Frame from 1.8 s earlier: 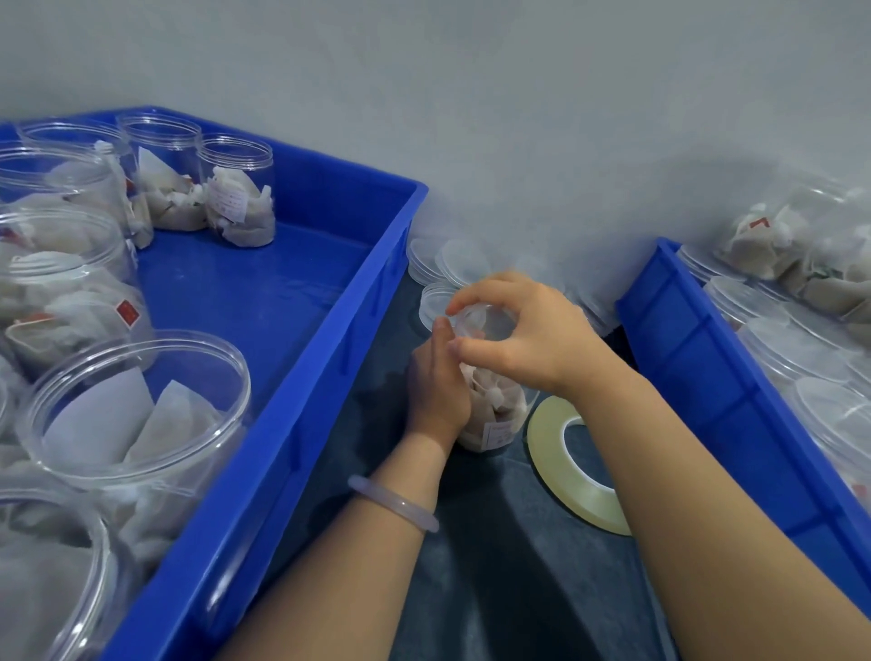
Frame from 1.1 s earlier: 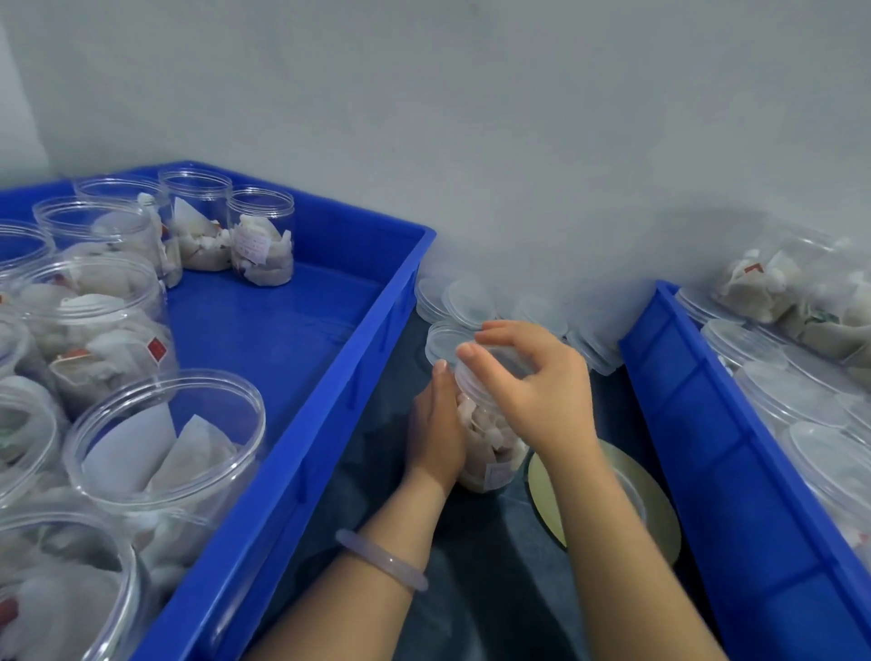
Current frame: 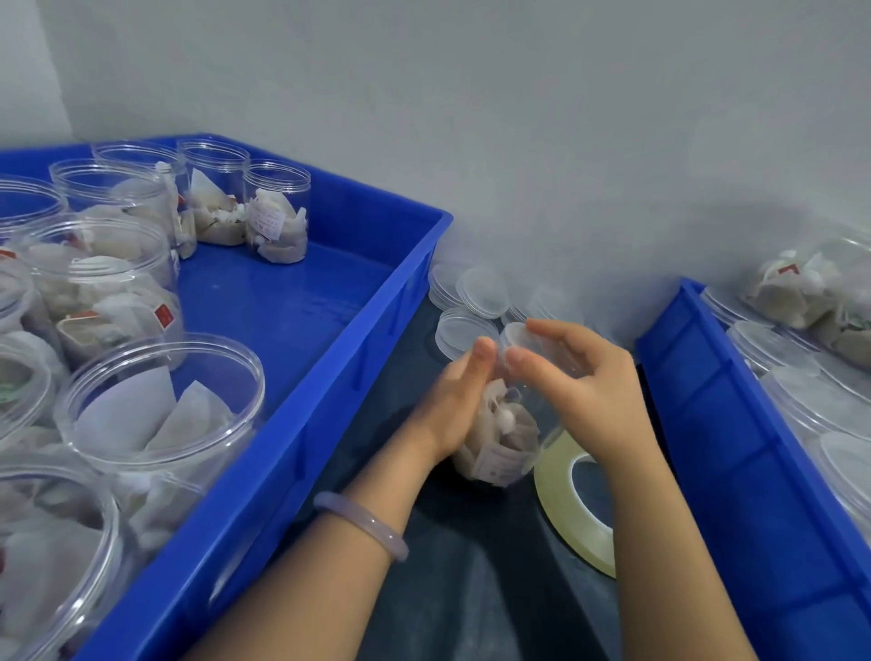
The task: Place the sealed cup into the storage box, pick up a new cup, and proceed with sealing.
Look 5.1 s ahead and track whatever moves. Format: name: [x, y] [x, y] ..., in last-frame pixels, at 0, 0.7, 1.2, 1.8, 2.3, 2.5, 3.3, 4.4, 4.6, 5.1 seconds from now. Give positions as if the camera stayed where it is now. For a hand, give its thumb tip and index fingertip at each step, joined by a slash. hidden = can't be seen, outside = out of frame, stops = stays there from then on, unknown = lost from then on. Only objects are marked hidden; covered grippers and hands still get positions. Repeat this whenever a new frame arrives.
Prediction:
clear plastic jar of sachets with white label: [509, 420] [537, 430] [531, 414] [533, 450] [523, 439] [528, 434] [527, 419] stops
clear round plastic lid: [542, 354] [583, 335] [573, 365] [577, 357] [554, 356] [555, 362] [555, 356] [533, 370] [527, 368] [539, 363]
left hand: [505, 335]/[536, 358] [569, 432]/[583, 408] [559, 447]/[547, 357] [544, 443]/[586, 411] [543, 438]/[571, 390] [541, 454]/[548, 378] [539, 458]/[525, 356] [539, 456]/[528, 357] [545, 457]/[532, 355] [547, 451]/[530, 362]
right hand: [505, 354]/[518, 318] [584, 327]/[540, 319] [542, 369]/[544, 312] [578, 379]/[538, 320] [559, 357]/[542, 304] [544, 372]/[535, 310] [515, 374]/[532, 299] [505, 299]/[505, 268] [496, 329]/[473, 330] [487, 386]/[516, 323]

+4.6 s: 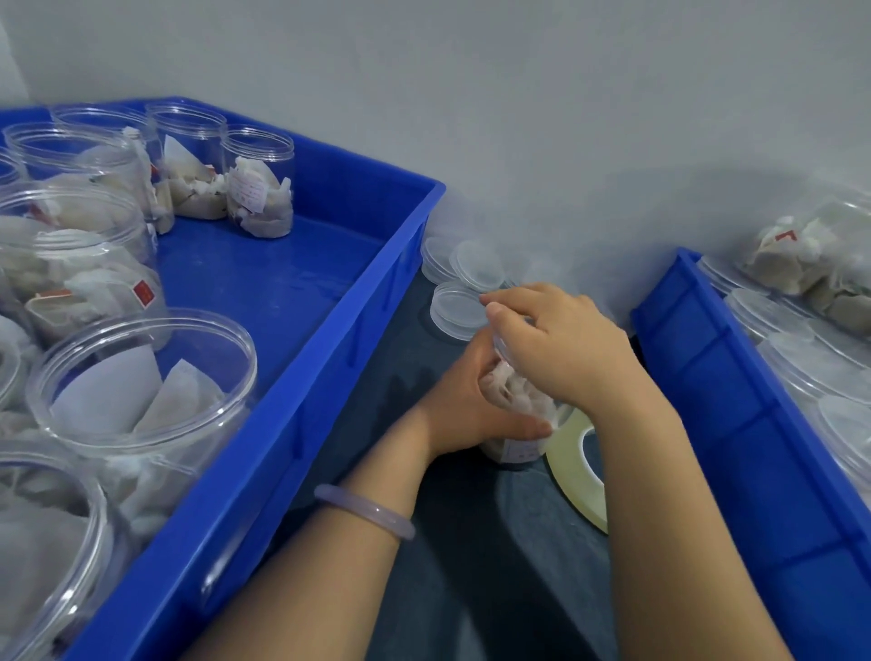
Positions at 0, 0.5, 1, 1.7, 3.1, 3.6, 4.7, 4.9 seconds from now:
clear plastic jar of sachets with white label: [521, 401] [528, 400] [525, 394] [518, 392] [506, 366] stops
clear round plastic lid: [528, 341] [541, 336] [538, 330] [526, 322] [521, 317] stops
roll of yellowish clear tape: [612, 466] [612, 466] [612, 466] [612, 466] [608, 472] [605, 470] [666, 401] [668, 353]
left hand: [546, 430]/[532, 328] [548, 425]/[530, 335] [551, 416]/[528, 335] [542, 421]/[533, 337] [535, 457]/[543, 422] [518, 439]/[530, 441] [590, 379]/[573, 374] [555, 360]/[535, 297]
right hand: [496, 301]/[471, 303] [488, 361]/[515, 295] [508, 359]/[513, 312] [468, 325]/[474, 291] [548, 479]/[561, 468] [540, 476]/[557, 469] [580, 377]/[580, 388] [587, 349]/[590, 358]

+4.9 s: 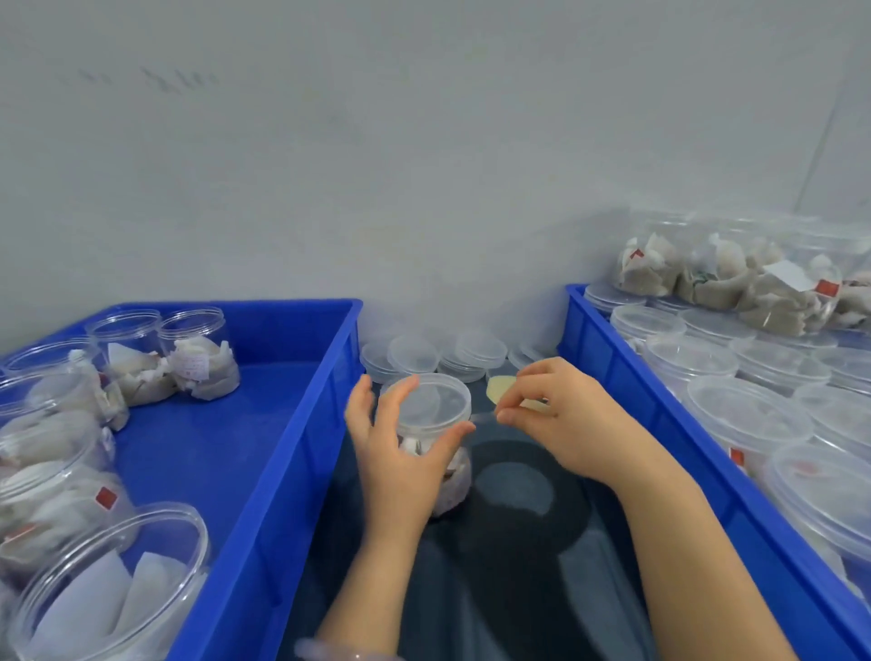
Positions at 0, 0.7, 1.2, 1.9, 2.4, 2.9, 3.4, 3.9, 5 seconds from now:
clear plastic jar of sachets with white label: [433, 452] [431, 453] [431, 451] [445, 497] [448, 490] [454, 498] [463, 532] [463, 480] [449, 504]
clear round plastic lid: [426, 402] [430, 407] [430, 407] [445, 411] [447, 402] [444, 408] [457, 429] [466, 391] [454, 403]
roll of yellowish clear tape: [542, 398] [515, 419] [521, 420] [548, 438] [553, 451] [566, 443] [582, 453] [591, 457] [570, 465]
left hand: [473, 429]/[435, 386] [482, 452]/[414, 389] [471, 431]/[413, 384] [442, 425]/[444, 395] [451, 413]/[450, 376] [464, 437]/[449, 365] [475, 445]/[477, 395] [462, 393]/[444, 357] [457, 422]/[464, 382]
right hand: [490, 413]/[491, 421] [461, 426]/[468, 433] [459, 422]/[468, 425] [488, 416]/[493, 416] [483, 404]/[459, 395] [481, 460]/[465, 390] [524, 455]/[492, 416] [502, 411]/[487, 397] [483, 439]/[465, 403]

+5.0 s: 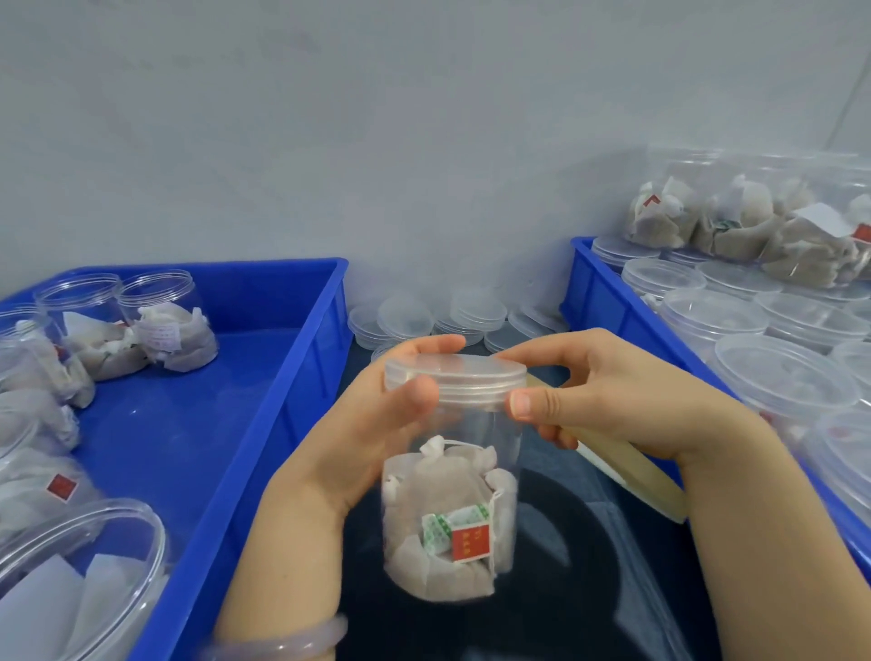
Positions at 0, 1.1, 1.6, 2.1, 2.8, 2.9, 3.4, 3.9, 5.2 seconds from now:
clear plastic jar of sachets with white label: [450, 488] [464, 507] [436, 510] [436, 469] [451, 446] [447, 436] [432, 432] stops
clear round plastic lid: [455, 373] [447, 422] [442, 438] [438, 397] [425, 390] [423, 389] [413, 384] [408, 384] [415, 380]
roll of yellowish clear tape: [606, 450] [570, 456] [556, 473] [542, 436] [591, 459] [582, 472] [569, 464] stops
left hand: [460, 398]/[464, 346] [510, 520]/[479, 352] [488, 508]/[497, 405] [490, 452]/[486, 383] [481, 391]/[482, 372] [469, 382]/[463, 359] [384, 302]/[363, 284] [375, 366]/[382, 343] [387, 366]/[392, 347]
right hand: [492, 416]/[466, 372] [463, 470]/[449, 398] [476, 508]/[441, 391] [481, 443]/[479, 375] [514, 419]/[500, 433] [491, 464]/[479, 450] [503, 451]/[510, 399] [458, 398]/[452, 369] [458, 309]/[426, 320]

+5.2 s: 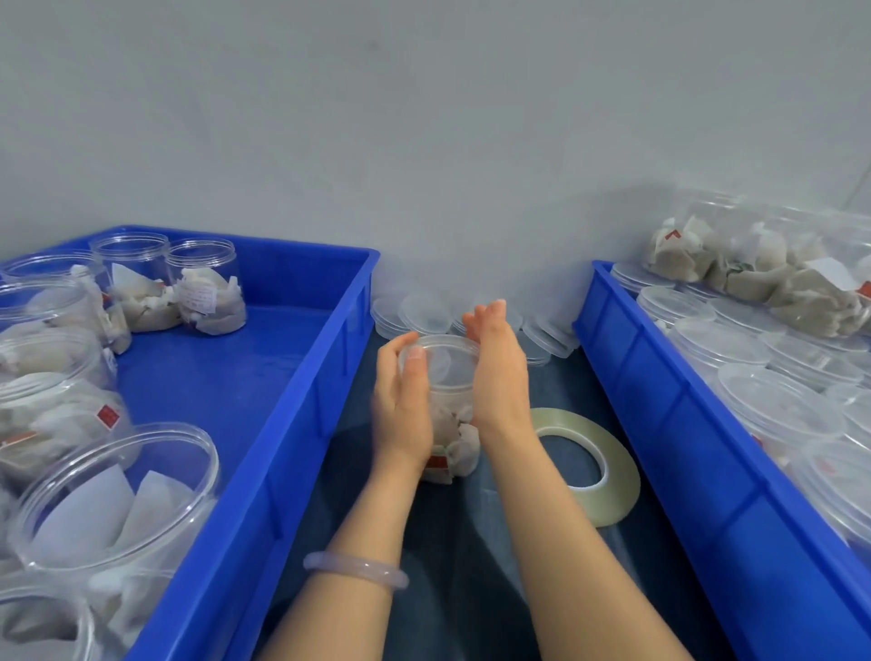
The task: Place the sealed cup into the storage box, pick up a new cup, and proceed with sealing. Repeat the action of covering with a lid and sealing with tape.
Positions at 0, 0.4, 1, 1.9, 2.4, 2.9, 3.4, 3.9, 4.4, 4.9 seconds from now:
clear plastic jar of sachets with white label: [446, 416] [440, 425] [446, 447] outside outside hidden hidden hidden hidden hidden
clear round plastic lid: [444, 361] [440, 370] [451, 385] outside outside hidden hidden hidden hidden hidden
clear plastic jar of sachets with red tag: [122, 538] [122, 538] [122, 538] [122, 538] [122, 538] [140, 524] [346, 265] [412, 447] [406, 435] [432, 439]
clear round plastic lid: hidden hidden hidden hidden hidden hidden hidden hidden [485, 327] [430, 372]
left hand: [417, 347]/[421, 332] [419, 364]/[429, 346] [412, 362]/[431, 367] outside outside [115, 494]/[152, 455] [293, 195]/outside [374, 370]/[392, 357] [362, 375]/[389, 350] [383, 370]/[419, 343]
right hand: [488, 305]/[457, 311] [462, 285]/[431, 340] [475, 345]/[453, 347] outside outside [98, 600]/[112, 566] [286, 340]/[314, 325] [474, 383]/[468, 335] [519, 300]/[499, 317] [384, 372]/[399, 322]

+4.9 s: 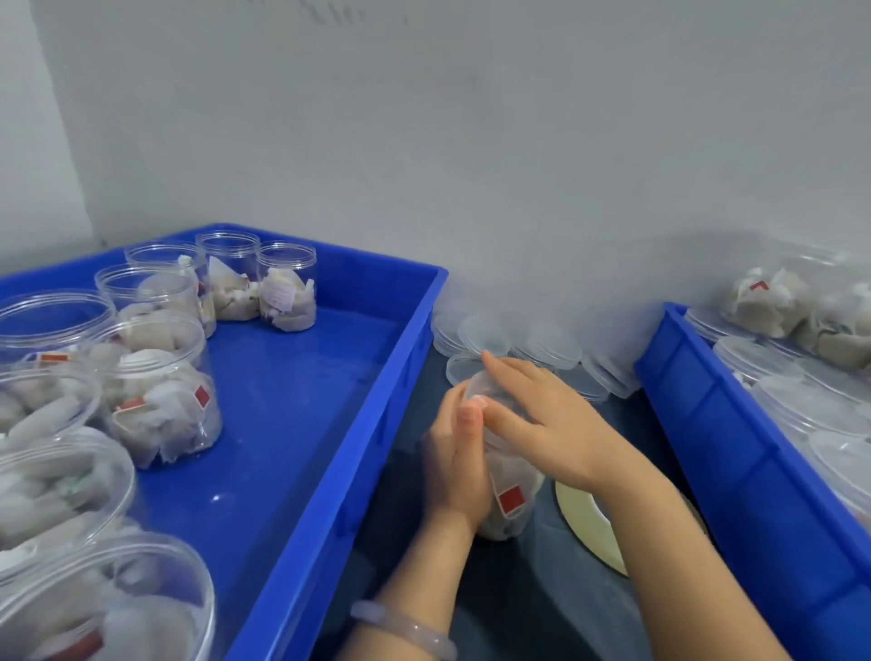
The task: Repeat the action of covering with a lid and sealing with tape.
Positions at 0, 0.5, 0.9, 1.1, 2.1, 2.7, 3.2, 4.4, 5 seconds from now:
roll of yellowish clear tape: [629, 518] [629, 518] [629, 518] [629, 518] [629, 518] [629, 518] [629, 518] [605, 511] [601, 504]
clear plastic jar of sachets with red tag: [504, 466] [500, 466] [505, 469] [506, 472] [503, 476] [498, 475] [488, 441] [496, 437] [496, 437]
clear round plastic lid: [504, 398] [517, 375] [505, 410] [504, 416] [505, 418] [502, 413] [495, 388] [503, 391] [503, 391]
left hand: [470, 392]/[493, 367] [445, 387]/[491, 399] [441, 400]/[493, 421] [439, 400]/[491, 423] [444, 396]/[494, 445] [448, 408]/[475, 438] [431, 391]/[464, 392] [548, 495]/[564, 498] [557, 494]/[559, 503]
right hand: [463, 393]/[474, 344] [488, 372]/[486, 322] [474, 415]/[451, 374] [470, 427]/[443, 394] [453, 444]/[452, 384] [456, 414]/[470, 379] [564, 438]/[571, 433] [561, 522]/[576, 467] [555, 518]/[568, 460]

